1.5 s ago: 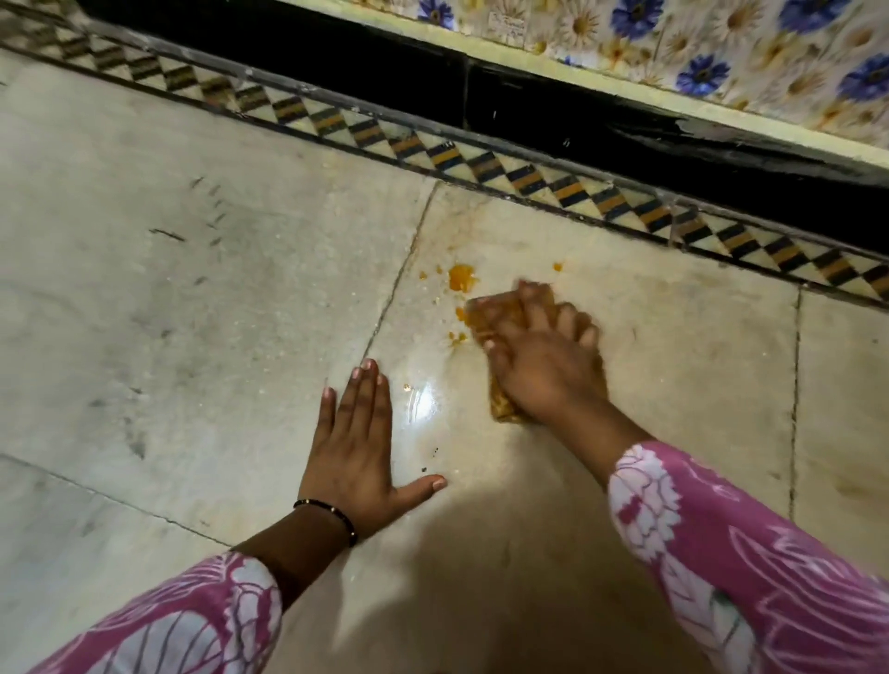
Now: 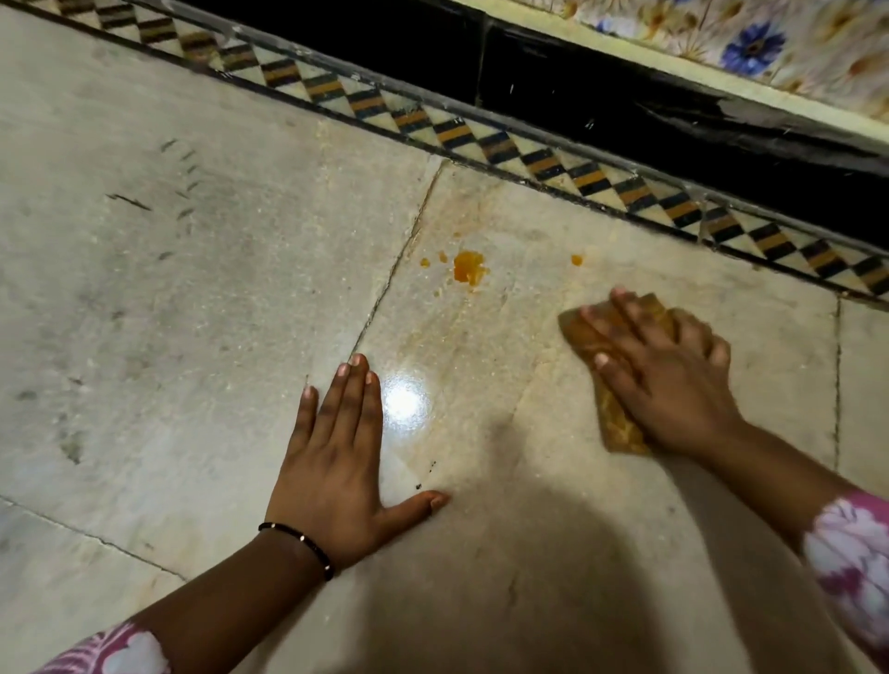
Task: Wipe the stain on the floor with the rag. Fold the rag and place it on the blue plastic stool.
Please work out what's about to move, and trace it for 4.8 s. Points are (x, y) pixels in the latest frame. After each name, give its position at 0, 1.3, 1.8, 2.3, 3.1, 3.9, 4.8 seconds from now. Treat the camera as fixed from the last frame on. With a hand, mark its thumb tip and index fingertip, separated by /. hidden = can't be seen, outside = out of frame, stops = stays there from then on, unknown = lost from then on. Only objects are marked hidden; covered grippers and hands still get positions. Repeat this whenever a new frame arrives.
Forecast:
mustard-brown patterned rag: (632, 368) (473, 272) (605, 264) (593, 272) (538, 388) (720, 581) hidden
left hand: (442, 488)/(374, 377) (442, 490)/(373, 381) (445, 488)/(373, 378) (442, 495)/(370, 383) (443, 496)/(372, 378) (536, 576)/(524, 450) unknown
right hand: (603, 352)/(589, 302) (420, 261)/(415, 227) (561, 234)/(574, 209) (549, 239)/(553, 215) (489, 387)/(489, 346) (717, 567)/(705, 483) unknown

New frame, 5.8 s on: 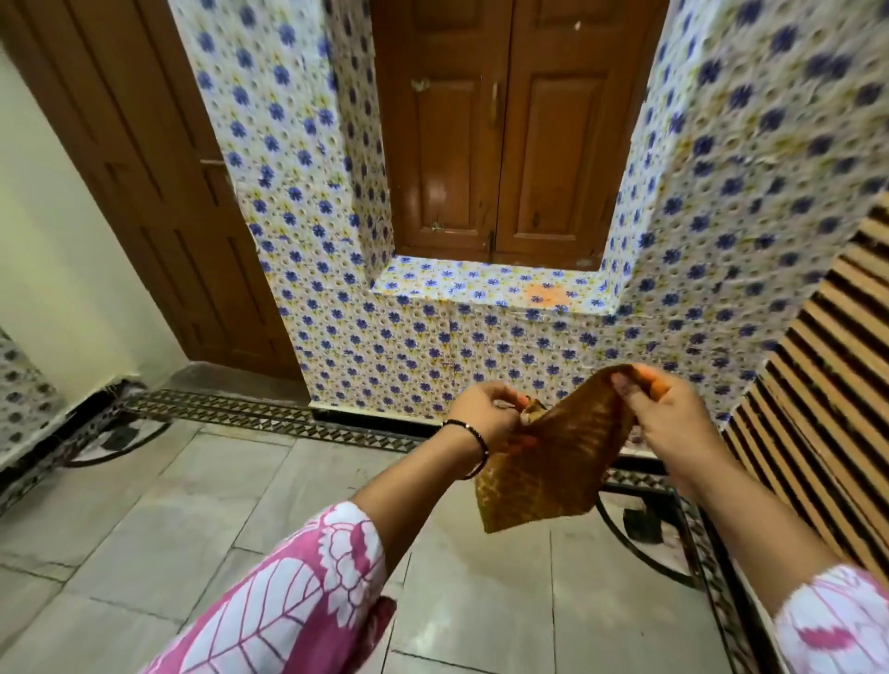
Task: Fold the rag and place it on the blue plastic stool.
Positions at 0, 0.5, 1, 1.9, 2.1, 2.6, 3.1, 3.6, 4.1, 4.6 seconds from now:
mustard-brown patterned rag: (556, 459) outside outside outside hidden hidden outside outside hidden outside
left hand: (519, 421)/(529, 410) (580, 557)/(617, 551) outside outside unknown
right hand: (612, 371)/(601, 366) (701, 582)/(653, 582) outside unknown

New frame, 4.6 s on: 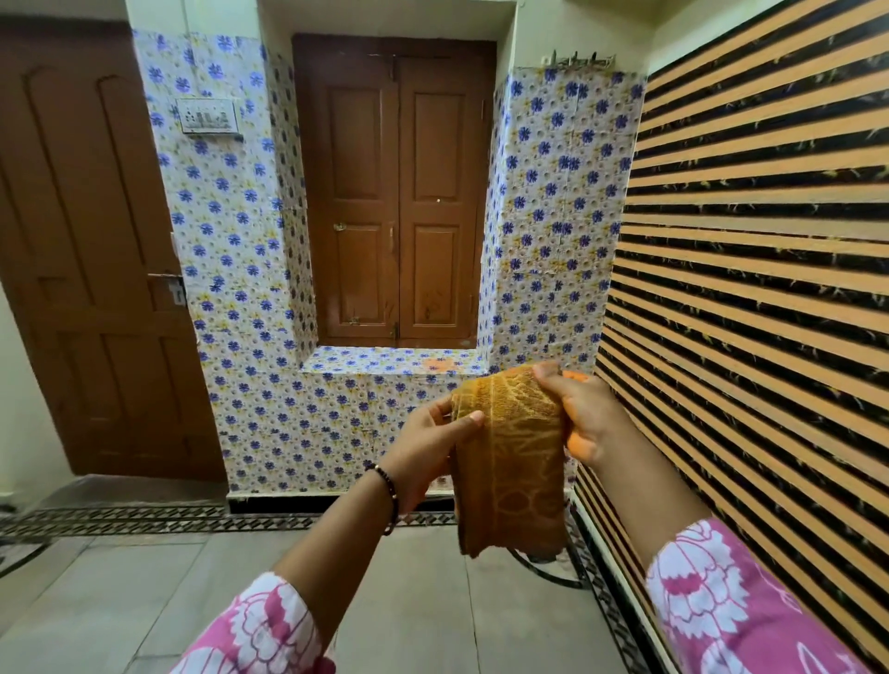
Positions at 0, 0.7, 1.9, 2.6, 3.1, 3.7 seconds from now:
mustard-brown patterned rag: (510, 456) (496, 417) (518, 516) hidden hidden hidden
left hand: (484, 413)/(491, 408) (446, 399)/(466, 391) (476, 455)/(505, 493) unknown
right hand: (527, 367)/(523, 377) (530, 402)/(517, 382) (564, 502)/(557, 490) unknown

